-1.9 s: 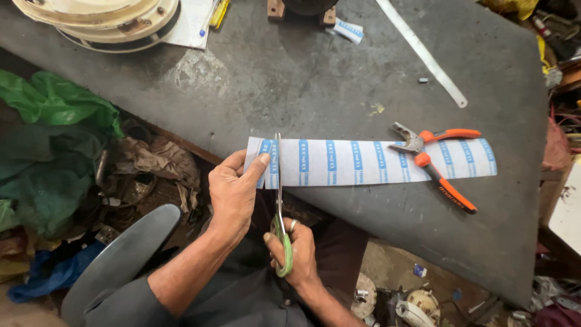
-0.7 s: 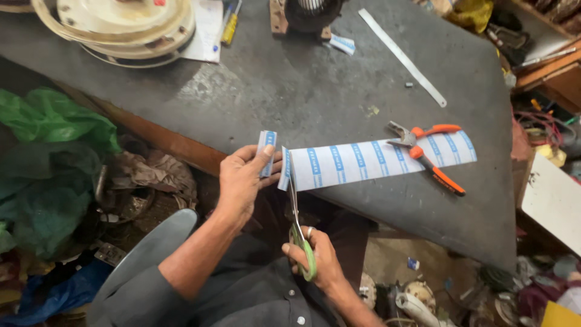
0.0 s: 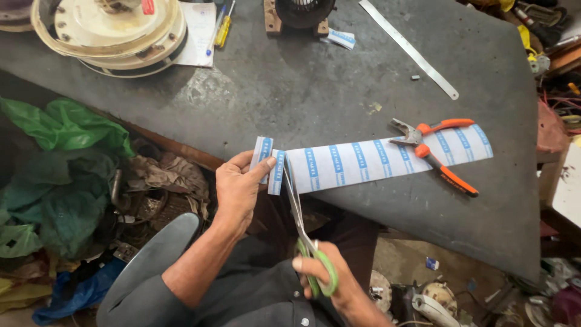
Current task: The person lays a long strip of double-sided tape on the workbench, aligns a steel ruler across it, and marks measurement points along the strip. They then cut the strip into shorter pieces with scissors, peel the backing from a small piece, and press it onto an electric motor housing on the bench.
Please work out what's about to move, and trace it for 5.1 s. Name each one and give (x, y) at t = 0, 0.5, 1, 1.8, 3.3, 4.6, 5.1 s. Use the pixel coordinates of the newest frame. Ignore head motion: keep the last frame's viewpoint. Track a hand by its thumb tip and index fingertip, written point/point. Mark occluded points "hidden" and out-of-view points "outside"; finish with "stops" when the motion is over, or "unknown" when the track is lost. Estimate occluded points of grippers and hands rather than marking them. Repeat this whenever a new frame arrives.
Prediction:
green-handled scissors: (304, 238) (287, 203) (347, 112) (328, 101) (328, 101) (316, 103) (457, 106)
long blue-and-white tape strip: (381, 159) (383, 159) (371, 162) (376, 161) (375, 153) (467, 97) (467, 97)
bunch of short blue-and-white tape pieces: (262, 157) (262, 162) (257, 172) (260, 191) (288, 180) (309, 141) (380, 89)
left hand: (271, 159)/(272, 153) (268, 163)/(268, 157) (254, 171)/(262, 166) (261, 188)/(268, 186) (295, 176)/(298, 174) (313, 139)/(319, 131) (397, 77)/(403, 67)
right hand: (297, 258)/(300, 264) (274, 221)/(284, 231) (384, 123)/(380, 108) (353, 159)/(347, 153) (478, 126)/(476, 122) (331, 131)/(335, 87) (429, 86)/(425, 80)

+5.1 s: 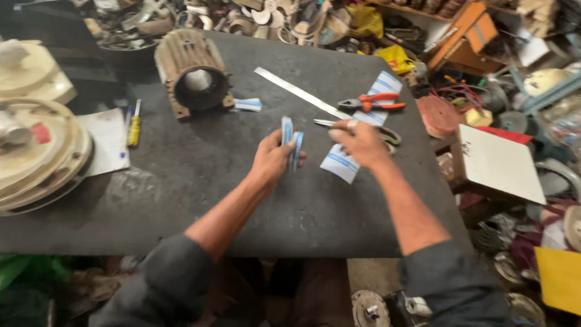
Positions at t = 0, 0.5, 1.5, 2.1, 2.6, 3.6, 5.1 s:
bunch of short blue-and-white tape pieces: (291, 142) (300, 110) (292, 134) (237, 100) (241, 98) (239, 110) (313, 130)
small blue-and-white tape slips: (247, 105) (247, 105) (247, 105) (240, 113) (241, 111) (239, 117) hidden
ribbed electric motor housing: (193, 74) (193, 74) (193, 74) (197, 67) (191, 61) (193, 59) (193, 73)
left hand: (300, 131)/(303, 119) (302, 93)/(308, 84) (277, 107)/(279, 96) (221, 66)/(196, 33) (215, 43)/(190, 14) (214, 28)/(198, 6) (304, 124)/(309, 116)
right hand: (330, 126)/(327, 121) (309, 99)/(310, 92) (301, 133)/(297, 127) (245, 111)/(234, 94) (245, 112)/(246, 96) (239, 119)/(234, 104) (324, 120)/(319, 107)

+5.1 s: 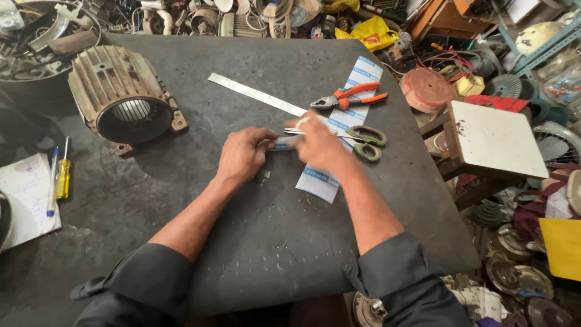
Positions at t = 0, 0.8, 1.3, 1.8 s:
orange-handled pliers: (346, 98) (282, 103) (272, 105) (263, 102)
bunch of short blue-and-white tape pieces: (282, 144) (266, 124) (273, 128) (273, 128)
left hand: (273, 137)/(278, 127) (266, 110)/(274, 103) (262, 105)/(262, 87) (247, 85)/(240, 66)
right hand: (296, 128)/(288, 114) (294, 107)/(259, 107) (291, 110)/(257, 97) (362, 143)/(349, 126)

